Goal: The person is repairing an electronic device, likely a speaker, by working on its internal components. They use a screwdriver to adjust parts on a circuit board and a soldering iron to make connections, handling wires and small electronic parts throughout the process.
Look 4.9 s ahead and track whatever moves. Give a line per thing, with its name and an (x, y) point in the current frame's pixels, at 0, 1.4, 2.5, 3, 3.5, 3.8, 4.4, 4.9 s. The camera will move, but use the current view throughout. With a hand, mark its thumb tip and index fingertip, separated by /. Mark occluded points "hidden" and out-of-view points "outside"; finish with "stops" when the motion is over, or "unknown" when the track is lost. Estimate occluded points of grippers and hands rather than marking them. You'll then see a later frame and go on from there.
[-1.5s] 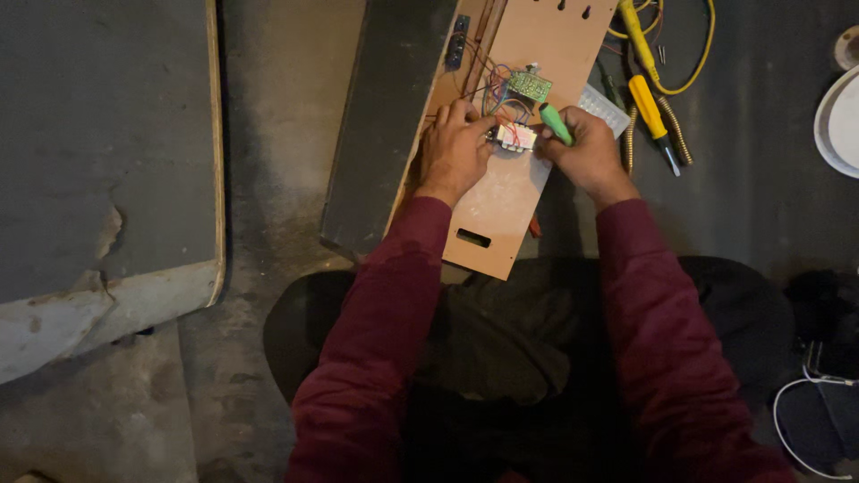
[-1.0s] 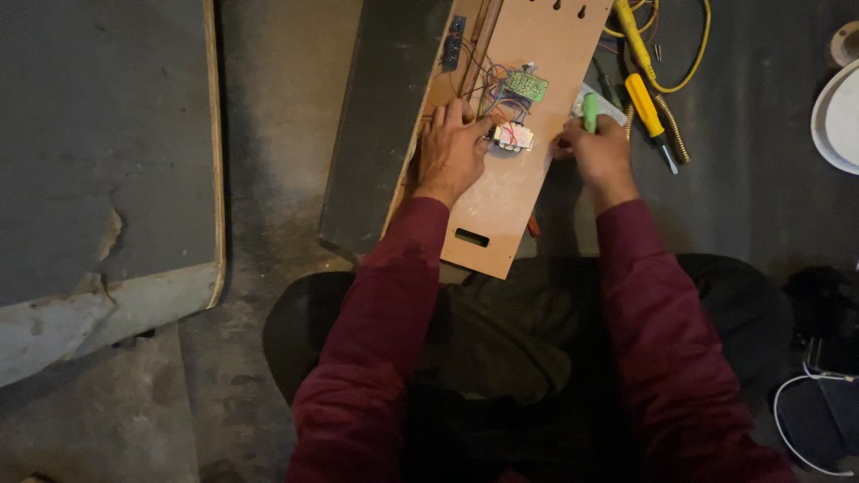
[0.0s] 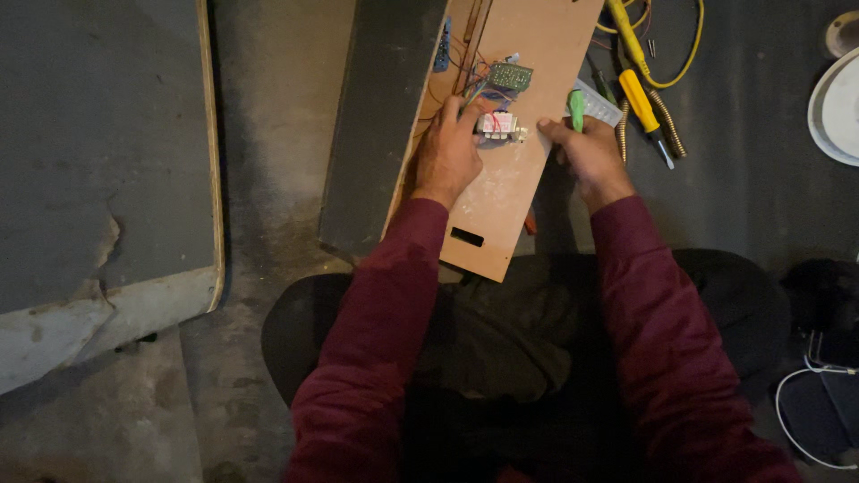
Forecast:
wooden back panel: (517, 130) (458, 129) (360, 118) (360, 122) (369, 121) (376, 121) (369, 127) (427, 128)
green-handled screwdriver: (577, 114) (546, 143) (469, 201) (473, 223) stops
orange audio control module: hidden (513, 151) (513, 151) (504, 145) (592, 90) (635, 99) (630, 128) (630, 128)
clear plastic bit case: (596, 105) (596, 105) (596, 105) (574, 121) (608, 93) (630, 109) (637, 122) (637, 122)
small white transformer: (498, 126) (445, 117) hidden hidden hidden hidden hidden hidden
left hand: (476, 139)/(481, 104) (459, 153)/(451, 97) (338, 102)/(322, 63) (347, 106)/(319, 49) (353, 107)/(315, 41) (359, 106)/(326, 39) (348, 105)/(313, 39) (414, 118)/(401, 67)
right hand: (544, 124)/(550, 132) (544, 105)/(510, 109) (471, 206)/(470, 182) (494, 185)/(519, 120) (592, 127)/(627, 80) (606, 125)/(639, 86) (561, 147)/(563, 140) (545, 183)/(546, 173)

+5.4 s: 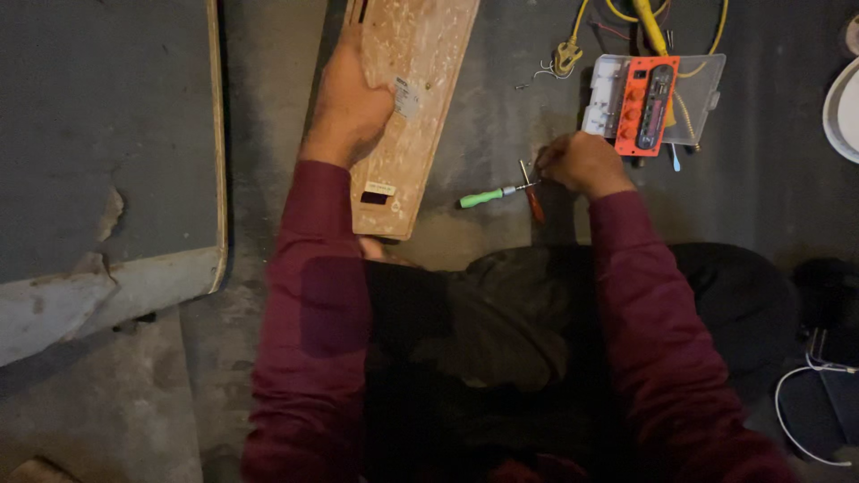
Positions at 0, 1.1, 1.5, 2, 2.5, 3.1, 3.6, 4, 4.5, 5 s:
wooden back panel: (407, 105) (379, 101) (370, 103) (367, 104) (367, 103) (471, 117) (466, 119) stops
small metal screw: (540, 168) (463, 110) (400, 90) (378, 75) (380, 73) hidden hidden hidden hidden hidden
left hand: (383, 84)/(364, 21) (355, 86)/(338, 17) (347, 91)/(331, 25) (345, 87)/(351, 40) (322, 55)/(354, 41) (432, 99)/(461, 69) (443, 106)/(446, 73) (449, 108)/(445, 79) stops
right hand: (546, 173)/(546, 162) (464, 117)/(462, 103) (405, 95)/(403, 82) (383, 87)/(386, 67) (384, 86)/(386, 67) (486, 124)/(466, 122) (474, 120)/(462, 116) stops

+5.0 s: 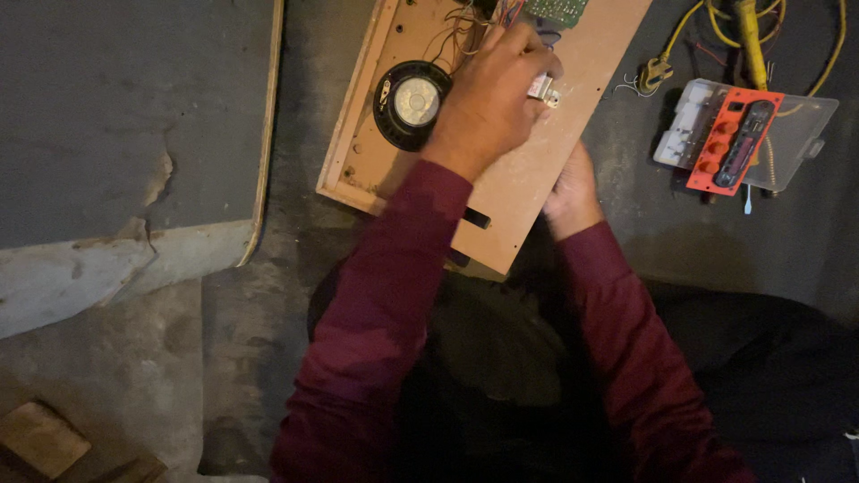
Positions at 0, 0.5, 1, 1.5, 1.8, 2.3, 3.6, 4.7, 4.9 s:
wooden back panel: (550, 123) (530, 114) (535, 116) (553, 127) (553, 128) (555, 130) (552, 132) stops
small white transformer: (541, 89) (547, 89) (547, 89) (550, 94) (550, 99) (549, 99) (551, 102) stops
left hand: (548, 110)/(556, 73) (449, 31)/(463, 14) (488, 54)/(496, 34) (534, 110)/(565, 70) (543, 117)/(567, 81) (541, 119)/(567, 80) (535, 126)/(565, 89) (553, 116)/(566, 89) (548, 119)/(561, 90)
right hand: (551, 113)/(538, 106) (552, 131)/(532, 125) (553, 136)/(535, 129) (552, 127)/(539, 118) (554, 124)/(537, 114) (554, 125)/(541, 116) (556, 133)/(544, 119) (560, 129)/(551, 122) (554, 124)/(545, 123)

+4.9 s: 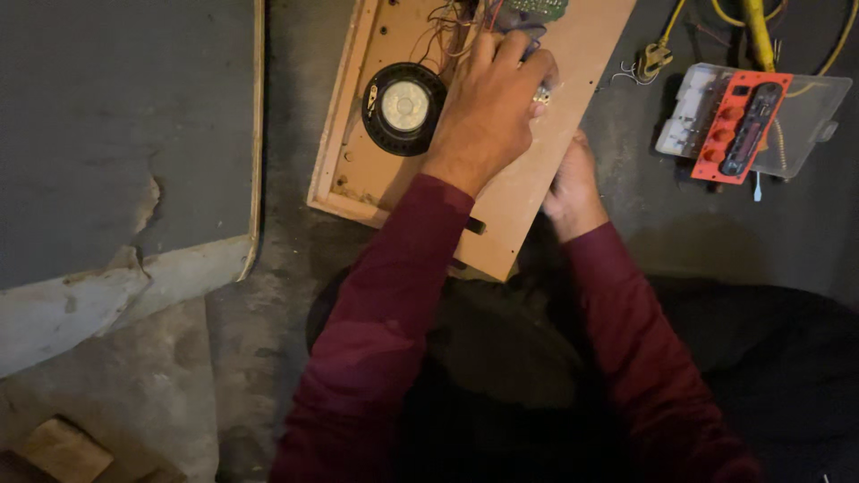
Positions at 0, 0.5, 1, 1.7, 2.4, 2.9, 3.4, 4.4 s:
wooden back panel: (541, 127) (537, 130) (526, 129) (445, 106) (404, 89) (416, 83) (425, 97) (425, 92)
green-handled screwdriver: hidden hidden (549, 219) (549, 219) (549, 219) (549, 219) (549, 219) (581, 152)
small white transformer: (538, 95) (530, 97) (515, 82) (443, 48) hidden hidden hidden hidden
left hand: (535, 111)/(545, 81) (538, 111)/(545, 77) (527, 87)/(522, 52) (470, 60)/(449, 20) (413, 48)/outside (410, 36)/outside (424, 44)/(402, 14) (403, 31)/(405, 16)
right hand: (544, 114)/(535, 114) (541, 120)/(532, 115) (538, 123)/(526, 93) (468, 134)/(477, 55) (419, 123)/(420, 51) (429, 157)/(421, 52) (570, 185)/(570, 177) (578, 191)/(590, 178)

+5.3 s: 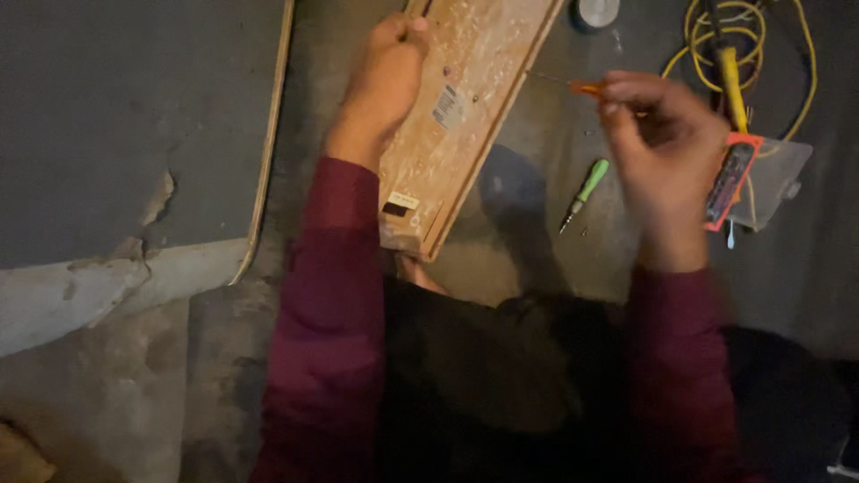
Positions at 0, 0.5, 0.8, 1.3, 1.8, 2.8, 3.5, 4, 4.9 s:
wooden back panel: (450, 105) (449, 109) (448, 111) (448, 112) (450, 114) (523, 140) (533, 150) stops
orange-handled screwdriver: (577, 86) (499, 95) (492, 94) (491, 93) (491, 95) hidden hidden hidden hidden
small white transformer: hidden hidden hidden hidden hidden (498, 110) (518, 123) (518, 109) hidden
left hand: (419, 30)/(424, 44) (424, 39)/(425, 42) (424, 40)/(427, 41) (425, 41)/(426, 47) (432, 42)/(432, 49) (493, 114)/(507, 74) (498, 132)/(536, 108) (523, 130)/(532, 90) (537, 156)/(537, 97)
right hand: (607, 101)/(609, 93) (532, 120)/(533, 102) (525, 120)/(526, 101) (525, 115)/(525, 98) (526, 111)/(534, 97) (570, 119)/(549, 131) (550, 145)/(522, 137) (539, 135)/(525, 136) (555, 147)/(533, 131)

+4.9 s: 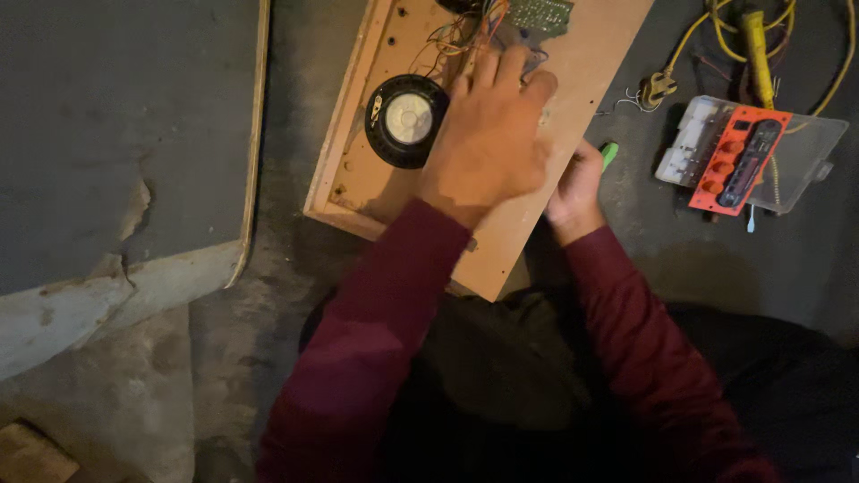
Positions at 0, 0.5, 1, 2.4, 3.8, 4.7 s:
wooden back panel: (540, 144) (537, 146) (506, 145) (505, 132) (540, 136) (524, 111)
orange-handled screwdriver: hidden hidden (603, 131) (552, 191) (590, 201) hidden
small white transformer: hidden hidden (505, 98) (498, 87) hidden (560, 132)
left hand: (547, 151)/(549, 85) (556, 179)/(550, 77) (527, 162)/(522, 69) (528, 150)/(524, 51) (574, 165)/(565, 76) (542, 142)/(577, 122)
right hand: (565, 134)/(542, 116) (563, 133)/(546, 108) (606, 123)/(636, 95) (544, 99)/(529, 92) (595, 165)/(578, 157) (616, 192)/(616, 188)

